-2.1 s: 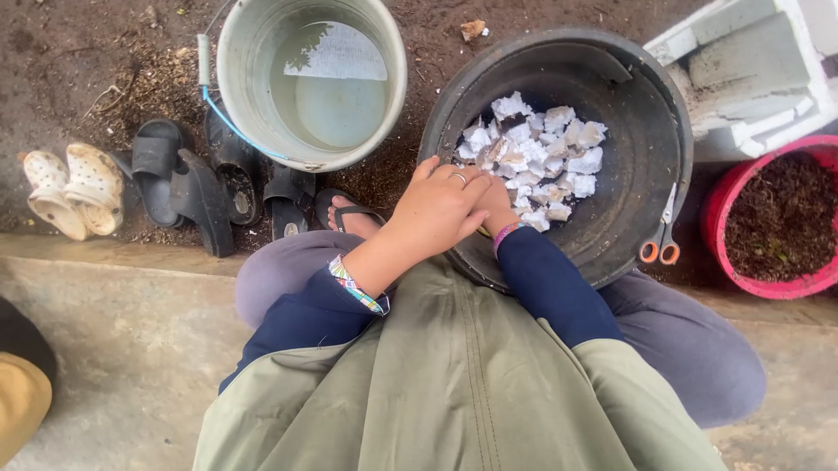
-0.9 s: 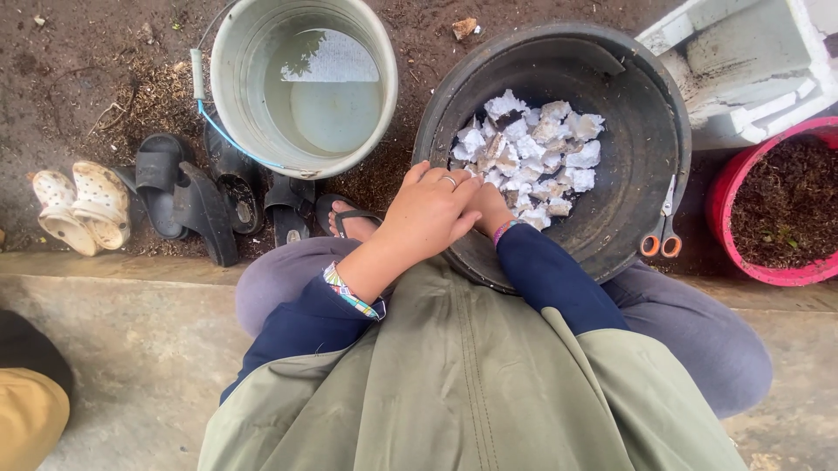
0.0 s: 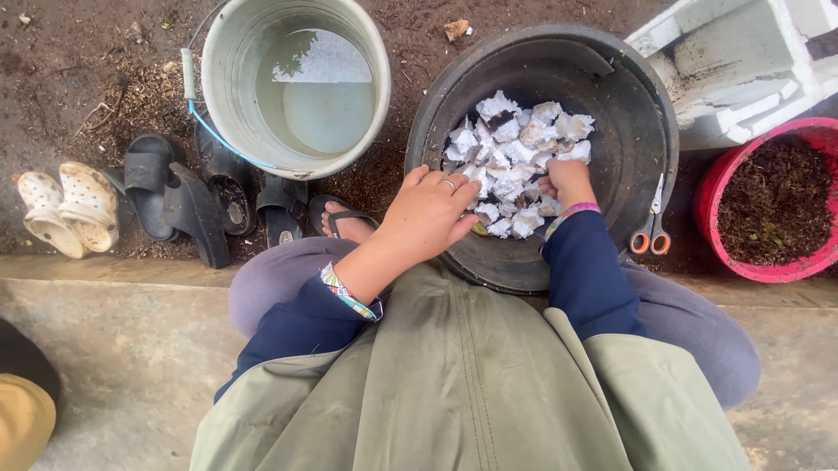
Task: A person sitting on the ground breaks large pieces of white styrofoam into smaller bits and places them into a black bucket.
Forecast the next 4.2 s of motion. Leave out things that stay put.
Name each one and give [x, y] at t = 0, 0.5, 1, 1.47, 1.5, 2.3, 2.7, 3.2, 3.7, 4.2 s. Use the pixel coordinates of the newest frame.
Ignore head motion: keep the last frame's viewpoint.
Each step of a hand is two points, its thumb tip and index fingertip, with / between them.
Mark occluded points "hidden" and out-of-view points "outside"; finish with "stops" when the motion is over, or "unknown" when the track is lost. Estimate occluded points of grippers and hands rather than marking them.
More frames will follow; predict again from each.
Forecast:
small styrofoam chunk: hidden hidden [535, 161] [526, 219] [525, 222] [511, 256] [501, 256] [503, 247] stops
left hand: [473, 219]/[475, 187] [472, 222]/[473, 190] [484, 220]/[486, 185] [515, 229]/[512, 199] [515, 232]/[513, 201] [510, 240]/[505, 243] [491, 241]/[493, 259] [484, 248]/[489, 271] [498, 216]/[502, 235] [506, 271]/[507, 225]
right hand: [552, 165]/[550, 173] [543, 166]/[550, 176] [553, 176]/[565, 177] [541, 243]/[550, 232] [540, 249]/[550, 236] [504, 264]/[514, 242] [492, 261]/[505, 243] [490, 259]/[495, 258] [518, 249]/[520, 226] [519, 253]/[523, 229]

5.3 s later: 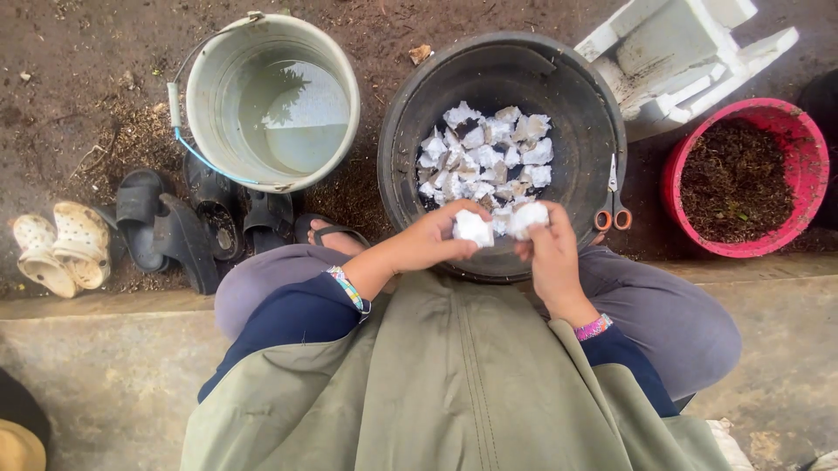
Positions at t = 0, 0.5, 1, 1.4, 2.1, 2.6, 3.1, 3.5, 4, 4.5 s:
black plastic bucket: [501, 156] [501, 156] [501, 156] [501, 156] [501, 156] [501, 156] [501, 156] [510, 153] [503, 146] [504, 139]
orange-handled scissors: [613, 198] [613, 198] [613, 198] [613, 198] [613, 198] [613, 198] [613, 198] [622, 194] [629, 171] [637, 154]
small styrofoam chunk: [473, 228] [483, 242] [483, 236] [487, 229] hidden hidden hidden hidden hidden hidden
left hand: [472, 249]/[486, 219] [478, 267]/[498, 205] [474, 256]/[466, 231] [475, 235]/[497, 212] [477, 239]/[478, 226] [485, 262]/[489, 238] [458, 185]/[462, 160] [406, 154]/[375, 124] [397, 167]/[359, 156] [404, 172]/[373, 163]
right hand: [533, 227]/[527, 207] [469, 248]/[481, 232] [479, 236]/[489, 226] [479, 238]/[485, 227] [449, 295]/[447, 265] [535, 283]/[532, 246] [616, 184]/[630, 146] [615, 173]/[655, 163] [618, 174]/[640, 159] [627, 156]/[633, 150]

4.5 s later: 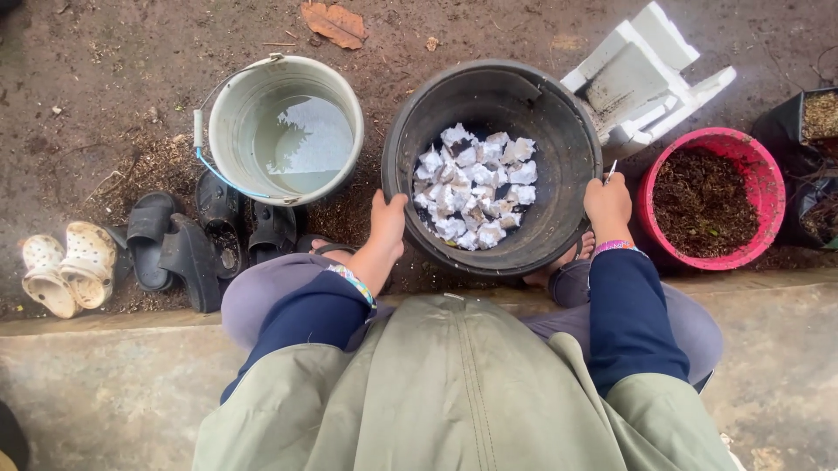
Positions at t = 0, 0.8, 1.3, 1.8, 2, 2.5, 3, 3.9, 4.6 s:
black plastic bucket: [492, 167] [477, 157] [479, 143] [472, 157] [466, 157] [468, 157] [474, 149] stops
orange-handled scissors: [608, 181] [596, 194] [508, 198] [560, 188] [555, 187] [536, 196] [524, 197] [530, 200] [522, 203]
left hand: [407, 193]/[379, 189] [437, 189]/[426, 153] [475, 253]/[479, 225] [507, 251]/[514, 233] [517, 246]/[513, 243] [487, 230]/[488, 214] [491, 210]/[487, 195] [497, 214]/[496, 196] [504, 232]/[498, 192]
right hand: [599, 182]/[604, 178] [578, 194]/[598, 192] [502, 221]/[513, 180] [546, 203]/[575, 167] [544, 200]/[572, 163] [526, 199]/[528, 169] [537, 198]/[513, 159] [554, 192]/[524, 160] [544, 180]/[512, 167]

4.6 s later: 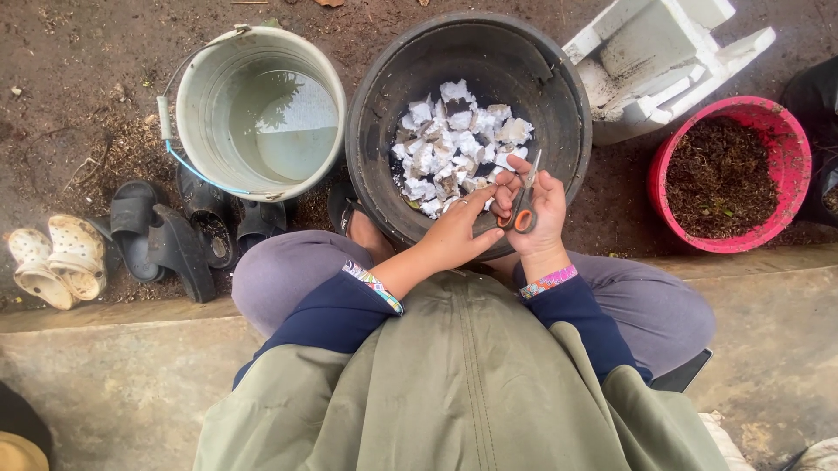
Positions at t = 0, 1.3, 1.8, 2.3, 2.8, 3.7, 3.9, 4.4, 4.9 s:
orange-handled scissors: [524, 196] [604, 196] [707, 228] [696, 174] [686, 129] [812, 113] outside [690, 202] hidden
large molded styrofoam block: [657, 62] [657, 62] [657, 62] [657, 62] [657, 62] [745, 15] [749, 11] [594, 85] [533, 105]
left hand: [503, 234]/[497, 188] [533, 247]/[536, 239] [626, 225]/[640, 216] [603, 227]/[604, 217] [588, 215]/[590, 203] [534, 204]/[546, 192] [494, 203]/[507, 178] [465, 201]/[460, 156] [549, 230]/[530, 167]
right hand: [549, 174]/[513, 158] [594, 216]/[608, 178] [702, 243]/[712, 219] [635, 274]/[645, 275] [668, 126]/[677, 139] [792, 107]/[791, 97] outside [671, 197]/[679, 175] [564, 211]/[608, 187]

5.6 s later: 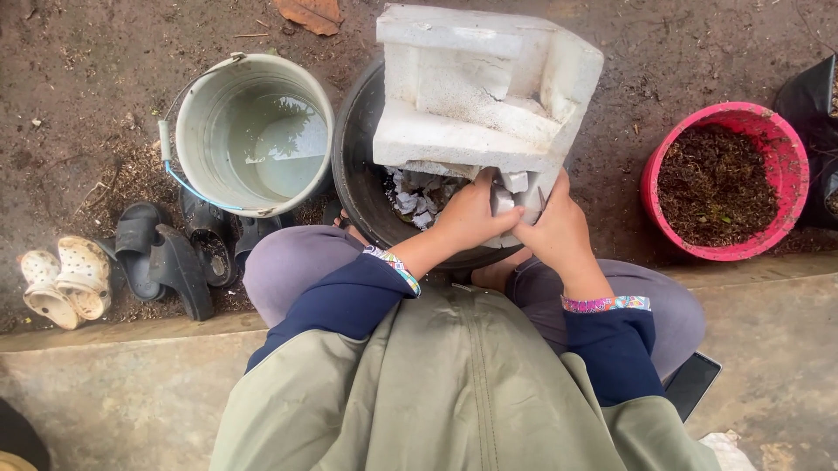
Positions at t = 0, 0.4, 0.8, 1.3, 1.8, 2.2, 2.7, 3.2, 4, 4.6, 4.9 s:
orange-handled scissors: hidden hidden hidden hidden [578, 213] [474, 244] hidden hidden hidden hidden hidden
large molded styrofoam block: [484, 107] [483, 106] [480, 107] [477, 128] [481, 129] [485, 125] stops
flat styrofoam fragment: hidden hidden [489, 209] [484, 209] [469, 206] [459, 201] [465, 215] [459, 211] [439, 201] [460, 211] [462, 216]
left hand: [525, 208]/[498, 175] [506, 212]/[497, 181] [486, 217]/[490, 188] [464, 209]/[457, 180] [452, 197]/[440, 212] [444, 205]/[438, 185] [438, 220]/[449, 200] [456, 221]/[450, 200] [447, 203]/[439, 190] [458, 216]/[448, 196] [457, 220]/[455, 201]
right hand: [511, 216]/[557, 169] [511, 218]/[553, 168] [512, 219]/[547, 173] [547, 200]/[564, 184] [575, 228]/[583, 213] [480, 252]/[478, 240] [464, 219]/[489, 186] [466, 223]/[479, 207] [470, 212]/[486, 206] [464, 219]/[477, 210] [460, 225]/[473, 210]

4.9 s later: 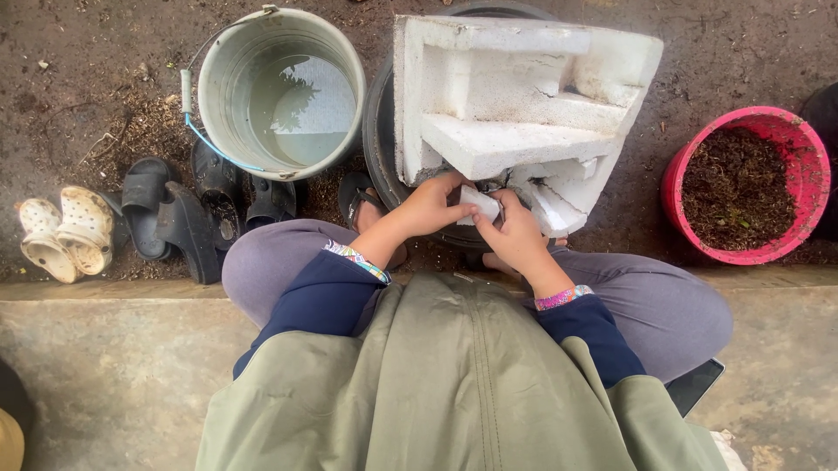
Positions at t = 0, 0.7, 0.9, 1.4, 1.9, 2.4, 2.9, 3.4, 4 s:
flat styrofoam fragment: [478, 204] [476, 208] [474, 205] [473, 204] [463, 192] [476, 205] [470, 213] [471, 211] hidden
left hand: [474, 208]/[472, 188] [476, 212]/[468, 192] [477, 211]/[468, 191] [475, 207]/[462, 194] [469, 196]/[462, 183] [471, 212]/[469, 199] [473, 216]/[466, 205] [471, 213]/[460, 203] [479, 195]/[478, 185]
right hand: [475, 213]/[489, 199] [479, 221]/[490, 210] [478, 221]/[491, 208] [480, 215]/[495, 208] [484, 210]/[500, 198] [481, 213]/[486, 203] [475, 224]/[480, 214] [475, 221]/[491, 218] [484, 222]/[495, 209]

